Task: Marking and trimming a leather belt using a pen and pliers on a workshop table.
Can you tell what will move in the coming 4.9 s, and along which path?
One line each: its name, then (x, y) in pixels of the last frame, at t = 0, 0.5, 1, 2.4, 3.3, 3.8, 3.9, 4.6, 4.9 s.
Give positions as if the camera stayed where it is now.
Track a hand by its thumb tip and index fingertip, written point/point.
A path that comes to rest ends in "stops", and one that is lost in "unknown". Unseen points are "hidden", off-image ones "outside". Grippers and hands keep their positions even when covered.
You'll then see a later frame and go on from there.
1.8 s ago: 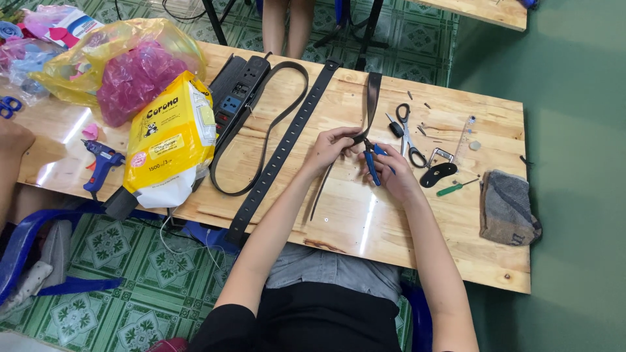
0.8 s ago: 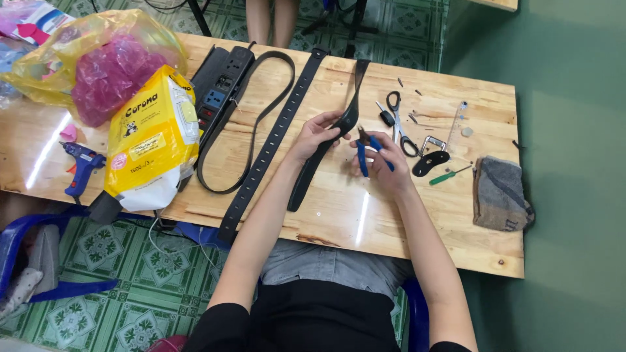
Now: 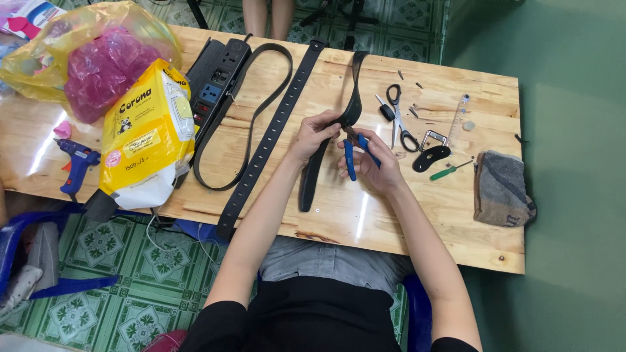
blue-handled cutting pliers: (355, 146) (355, 143) (354, 142) (359, 140) (367, 134) (353, 140) stops
right hand: (369, 144)/(353, 131) (370, 141)/(356, 128) (368, 141)/(355, 128) (370, 139)/(360, 129) (381, 134)/(372, 122) (370, 139)/(355, 128) stops

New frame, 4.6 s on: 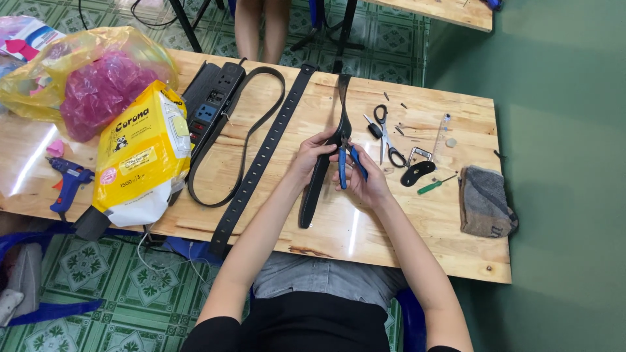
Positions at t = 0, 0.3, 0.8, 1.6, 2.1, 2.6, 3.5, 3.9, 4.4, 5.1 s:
black leather belt: (340, 135) (340, 135) (342, 136) (344, 136) (338, 137) (337, 138) (331, 139) stops
blue-handled cutting pliers: (347, 155) (348, 156) (350, 154) (354, 155) (364, 152) (350, 155) (352, 153) (345, 159) (345, 160) (367, 146)
left hand: (337, 148)/(336, 131) (338, 149)/(336, 131) (338, 149)/(337, 132) (342, 150)/(341, 133) (340, 147)/(337, 127) (336, 143)/(336, 134) (328, 143)/(329, 133) (339, 141)/(339, 137) (336, 138)/(337, 137) (334, 142)/(321, 125)
right hand: (361, 154)/(347, 145) (362, 154)/(348, 144) (363, 152)/(349, 144) (365, 153)/(348, 144) (374, 148)/(358, 138) (361, 154)/(348, 147) (362, 152)/(348, 145) (358, 153)/(341, 151) (355, 155)/(338, 153) (378, 147)/(366, 140)

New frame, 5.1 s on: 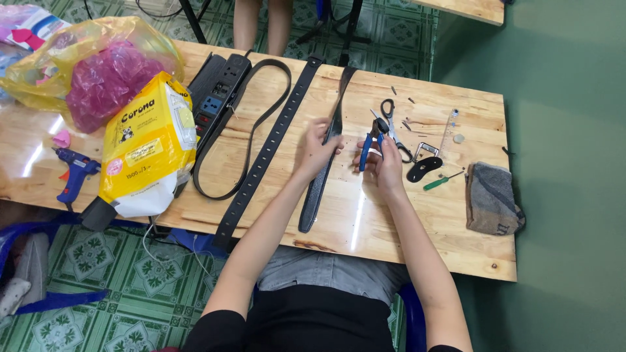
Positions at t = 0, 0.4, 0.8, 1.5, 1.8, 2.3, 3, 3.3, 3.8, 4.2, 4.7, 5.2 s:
black leather belt: (334, 131) (333, 133) (333, 134) (335, 138) (336, 138) (339, 139) (337, 138) (338, 139) (339, 138) (339, 138) (340, 143) (340, 114)
blue-handled cutting pliers: (374, 141) (370, 141) (371, 142) (352, 157) (350, 159) (352, 161) (354, 158) (351, 159) (352, 159) (355, 157) (362, 153) (375, 135)
left hand: (340, 136)/(327, 119) (327, 129)/(334, 124) (333, 126)/(336, 119) (338, 133)/(339, 139) (337, 132)/(337, 141) (339, 135)/(340, 142) (339, 134)/(341, 140) (339, 135)/(339, 142) (339, 135)/(339, 142) (339, 135)/(340, 140) (342, 135)/(342, 138) (349, 124)/(343, 117)
right hand: (384, 142)/(372, 134) (381, 141)/(369, 134) (382, 142)/(369, 134) (364, 151)/(346, 150) (360, 152)/(342, 154) (362, 153)/(345, 154) (363, 152)/(348, 151) (362, 152)/(346, 153) (364, 151)/(347, 154) (367, 149)/(350, 149) (376, 147)/(358, 145) (396, 137)/(377, 129)

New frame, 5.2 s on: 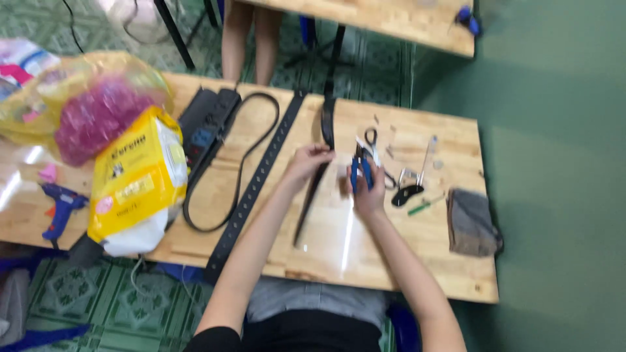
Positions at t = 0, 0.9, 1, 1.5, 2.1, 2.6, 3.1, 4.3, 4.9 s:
black leather belt: (327, 147) (331, 137) (328, 145) (330, 119) (331, 118) (331, 117) (331, 118) stops
blue-handled cutting pliers: (360, 166) (346, 167) (347, 178) (357, 145) (359, 128) (353, 127) (346, 133) stops
left hand: (336, 156)/(330, 148) (338, 145)/(323, 131) (334, 154)/(320, 139) (335, 130)/(322, 114) (333, 125)/(329, 105) (331, 121)/(332, 120) stops
right hand: (380, 168)/(362, 160) (348, 175)/(348, 160) (348, 187)/(347, 171) (361, 153)/(360, 138) (368, 131)/(359, 125) (359, 133)/(352, 122) (343, 137)/(346, 123) stops

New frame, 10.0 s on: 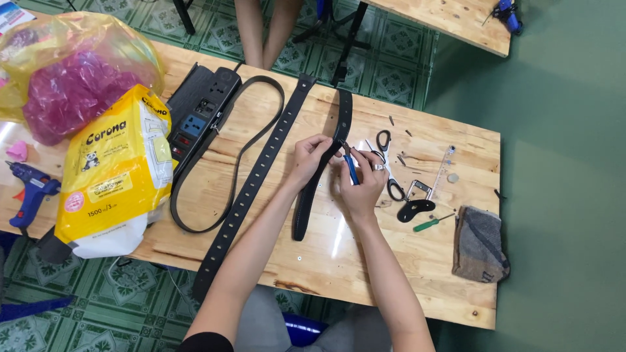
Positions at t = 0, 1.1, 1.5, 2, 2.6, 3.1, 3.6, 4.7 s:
left hand: (334, 138)/(338, 145) (335, 141)/(339, 144) (336, 138)/(341, 139) (328, 134)/(333, 133) (335, 150)/(338, 137) stops

